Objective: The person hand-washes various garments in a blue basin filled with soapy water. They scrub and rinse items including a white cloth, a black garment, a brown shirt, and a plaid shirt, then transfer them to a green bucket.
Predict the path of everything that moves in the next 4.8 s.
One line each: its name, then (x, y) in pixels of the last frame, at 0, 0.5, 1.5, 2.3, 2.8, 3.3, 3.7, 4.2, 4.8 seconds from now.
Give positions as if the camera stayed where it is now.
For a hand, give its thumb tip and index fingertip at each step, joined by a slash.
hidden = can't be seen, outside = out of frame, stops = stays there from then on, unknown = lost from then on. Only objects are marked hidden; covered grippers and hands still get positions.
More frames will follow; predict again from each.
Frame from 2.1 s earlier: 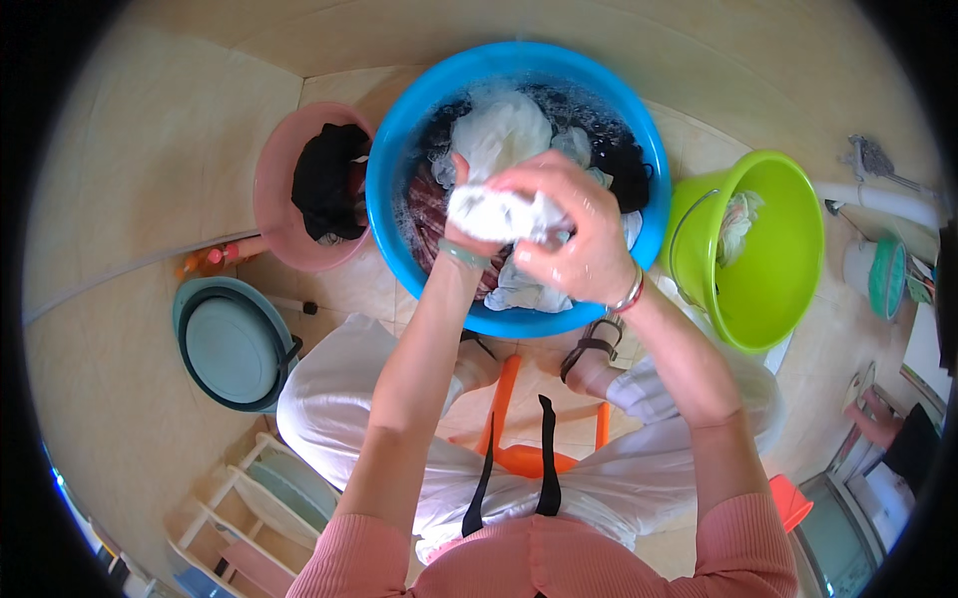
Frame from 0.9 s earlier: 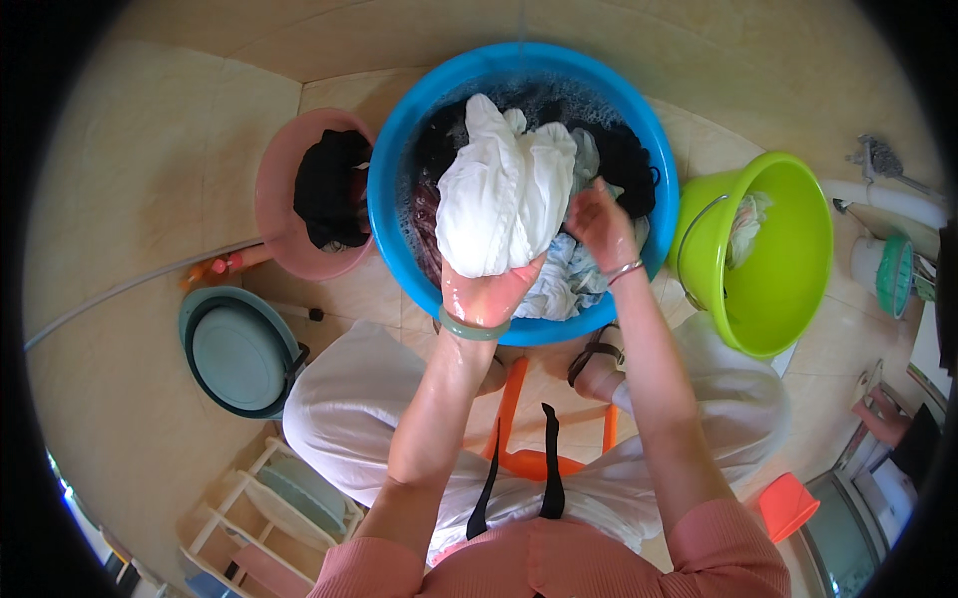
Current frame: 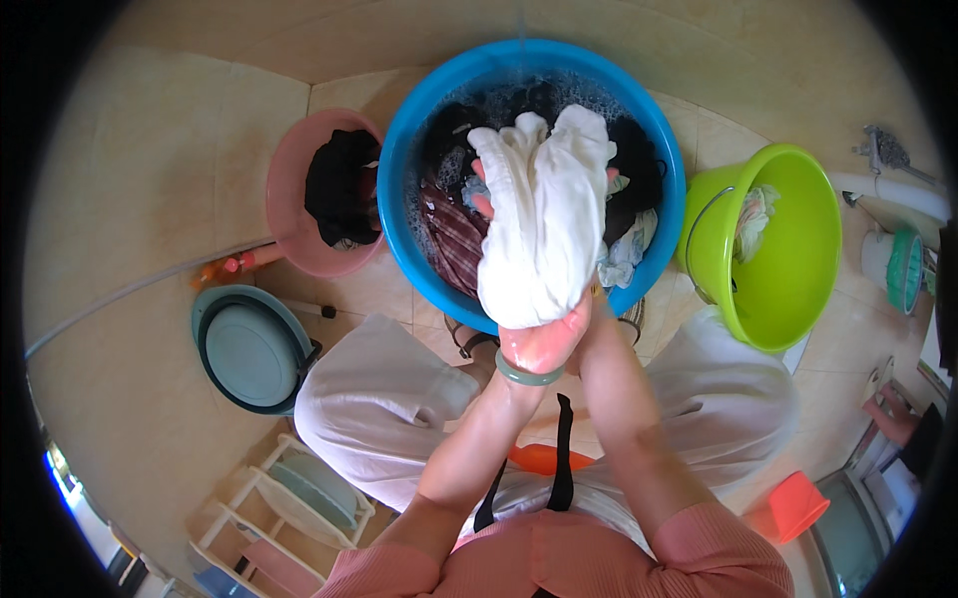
white garment: (540, 218) (552, 189) (527, 217) (532, 267) (525, 260) (536, 274) (528, 263) (525, 247) (703, 185)
left hand: (503, 255)/(549, 214) (579, 256)/(566, 218) (534, 191)/(543, 186) (526, 200)/(554, 216) (507, 212)/(515, 204) (539, 212)/(559, 213) (570, 235)/(559, 205) (561, 230)/(531, 201) (748, 204)/(702, 106)
right hand: (573, 168)/(532, 127) (554, 159)/(536, 141) (519, 232)/(527, 213) (526, 188)/(522, 163) (518, 173)/(512, 169) (570, 172)/(536, 137) (501, 160)/(501, 166) (526, 149)/(525, 165) (686, 241)/(667, 200)

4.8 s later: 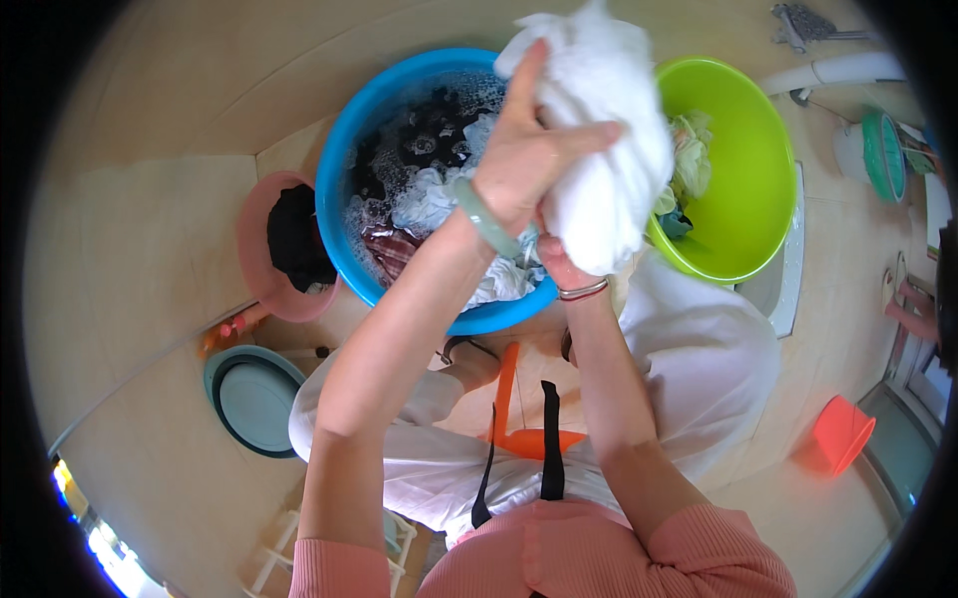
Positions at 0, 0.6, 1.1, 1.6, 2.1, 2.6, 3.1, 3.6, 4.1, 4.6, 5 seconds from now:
white garment: (602, 138) (678, 153) stops
pale blue-green patterned garment: (442, 187) (442, 187) (437, 181) (417, 173) (360, 184) (388, 188) (396, 171) (375, 180) (376, 171) (404, 167) (401, 171)
left hand: (613, 137)/(549, 62) (500, 123)/(505, 105) (449, 228)/(434, 191) (426, 198)/(425, 180) (383, 180)/(405, 154) (404, 189)/(417, 183) (412, 194)/(406, 187) (361, 171)/(400, 156) (366, 180)/(389, 158) (389, 182)/(396, 179) (394, 180)/(399, 168)
right hand: (608, 200)/(568, 166) (524, 161)/(507, 148) (478, 178)/(478, 174) (452, 151)/(477, 158) (356, 281)/(352, 248) (412, 165)/(425, 164) (441, 181)/(430, 160) (388, 252)/(356, 248) (360, 230)/(366, 218) (431, 141)/(446, 132) (437, 158)/(439, 142)

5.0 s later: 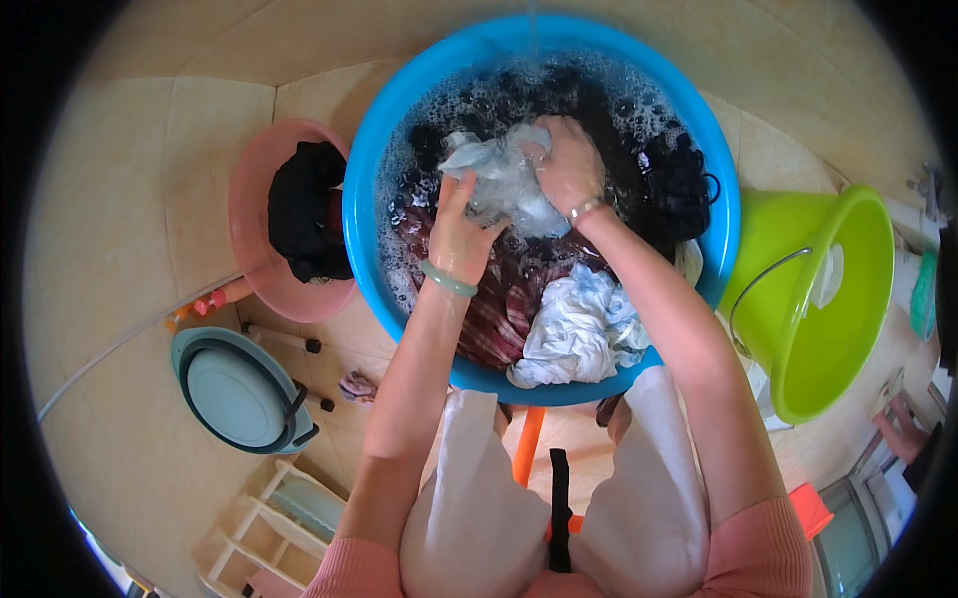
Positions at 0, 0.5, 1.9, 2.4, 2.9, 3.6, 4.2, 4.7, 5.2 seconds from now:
pale blue-green patterned garment: (506, 179) (465, 196) (487, 196) (481, 183) (521, 169) (474, 210) (525, 239) (519, 226) (554, 267)
left hand: (462, 171)/(465, 151) (403, 150)/(469, 134) (425, 156)/(471, 143) (417, 156)/(458, 149) (443, 158)/(446, 142) (425, 192)/(479, 169) (452, 189)/(502, 180) (467, 190)/(480, 170) (563, 313)/(584, 295)
right hand: (523, 152)/(531, 132) (408, 317)/(390, 303) (440, 279)/(426, 264) (391, 271)/(408, 260) (565, 108)/(580, 106) (454, 295)/(479, 264) (549, 182)/(527, 164) (565, 186)/(558, 161) (543, 176)/(518, 194)

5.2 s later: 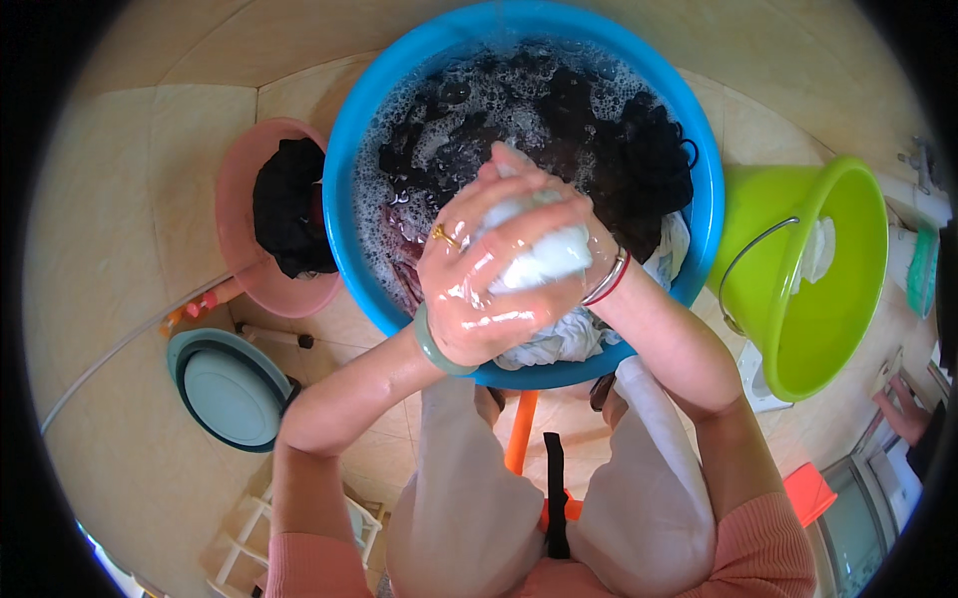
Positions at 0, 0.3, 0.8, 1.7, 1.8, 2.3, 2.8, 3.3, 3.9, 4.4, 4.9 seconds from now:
pale blue-green patterned garment: (536, 247) (526, 286) (515, 275) (722, 209) (747, 210) (848, 256) (809, 289) stops
black garment with straps: (651, 157) (651, 157) (651, 157) (651, 157) (651, 157) (651, 157) (666, 144) (454, 165) (456, 161) (457, 168) (496, 138)
left hand: (543, 291)/(562, 271) (540, 361)/(569, 345) (538, 332)/(550, 326) (726, 116)/(710, 102) (781, 151)/(753, 117) (854, 333)/(862, 308) (832, 321)/(842, 287) (403, 171)/(417, 117) (414, 157)/(407, 139) (426, 99)/(474, 94) (432, 131)/(445, 118)
right hand: (521, 154)/(495, 173) (473, 207)/(463, 237) (467, 223)/(479, 253) (677, 170)/(652, 146) (699, 171)/(676, 147) (688, 170)/(675, 152) (642, 138)/(655, 123) (429, 251)/(416, 190) (493, 147)/(476, 128) (389, 289)/(395, 267) (554, 96)/(564, 97)

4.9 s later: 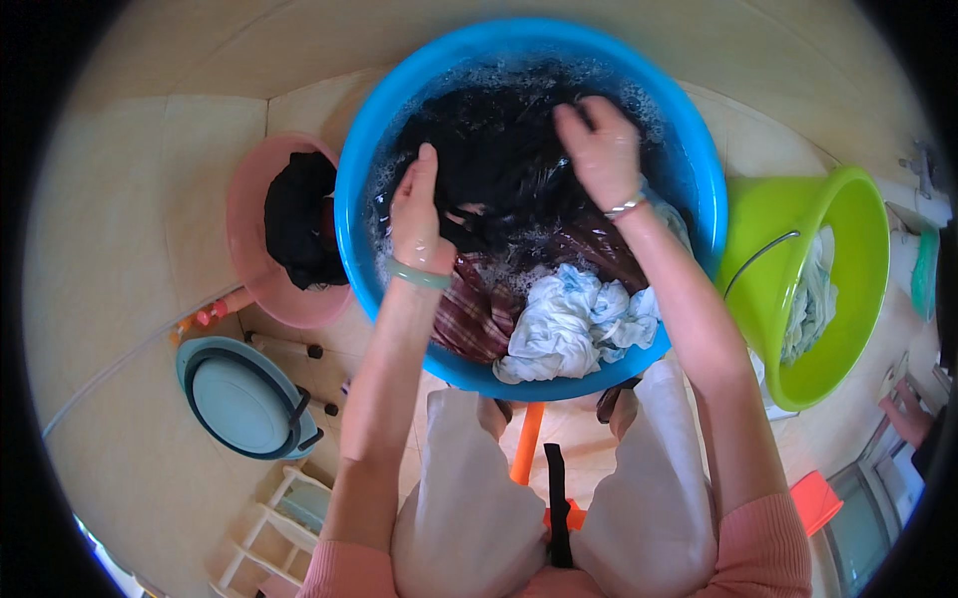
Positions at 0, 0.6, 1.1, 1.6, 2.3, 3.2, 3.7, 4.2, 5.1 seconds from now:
black garment with straps: (501, 157) (513, 172) (505, 142) (515, 185) (472, 169) (500, 178) (474, 159) (500, 178) (529, 214)
left hand: (438, 151)/(451, 138) (459, 215)/(454, 150) (416, 191)/(425, 176) (471, 175)/(439, 169) (416, 177)/(459, 155) (470, 188)/(482, 169) (456, 178)/(482, 162) (443, 166)/(463, 160) (478, 186)/(524, 174)
right hand: (557, 115)/(567, 115) (586, 168)/(597, 146) (607, 152)/(600, 135) (567, 161)/(585, 142) (421, 245)/(433, 231) (533, 148)/(536, 123) (423, 202)/(452, 204) (552, 148)/(559, 114) (528, 167)/(535, 137)

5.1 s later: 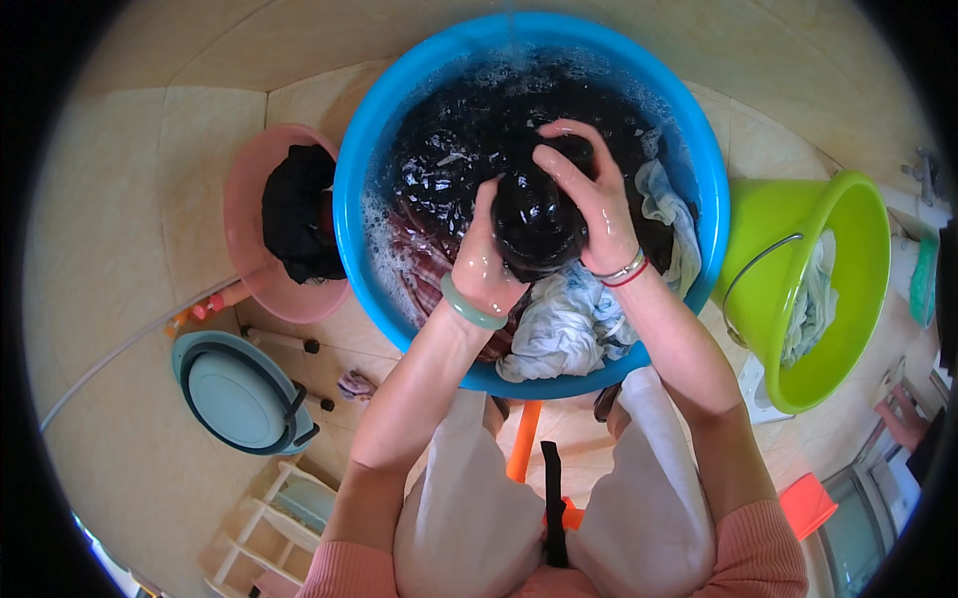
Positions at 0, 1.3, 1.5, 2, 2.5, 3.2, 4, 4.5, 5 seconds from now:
black garment with straps: (539, 209) (567, 227) (564, 228) (551, 220) (546, 192) (775, 239) (818, 281) stops
white garment with blue print: (569, 324) (569, 324) (569, 324) (569, 324) (569, 324) (569, 324) (593, 326) (449, 218) (515, 144)
left hand: (487, 178)/(534, 169) (526, 203)/(616, 227) (573, 249)/(605, 255) (577, 264)/(568, 239) (568, 238)/(539, 209) (868, 294)/(825, 197) (568, 340)/(562, 309) (201, 215)/(307, 98) (470, 180)/(420, 123)
right hand: (541, 161)/(548, 132) (573, 152)/(554, 128) (540, 160)/(488, 101) (527, 153)/(503, 168) (556, 141)/(541, 151) (794, 270)/(772, 207) (637, 271)/(637, 260) (612, 292)/(602, 203) (551, 177)/(549, 126)

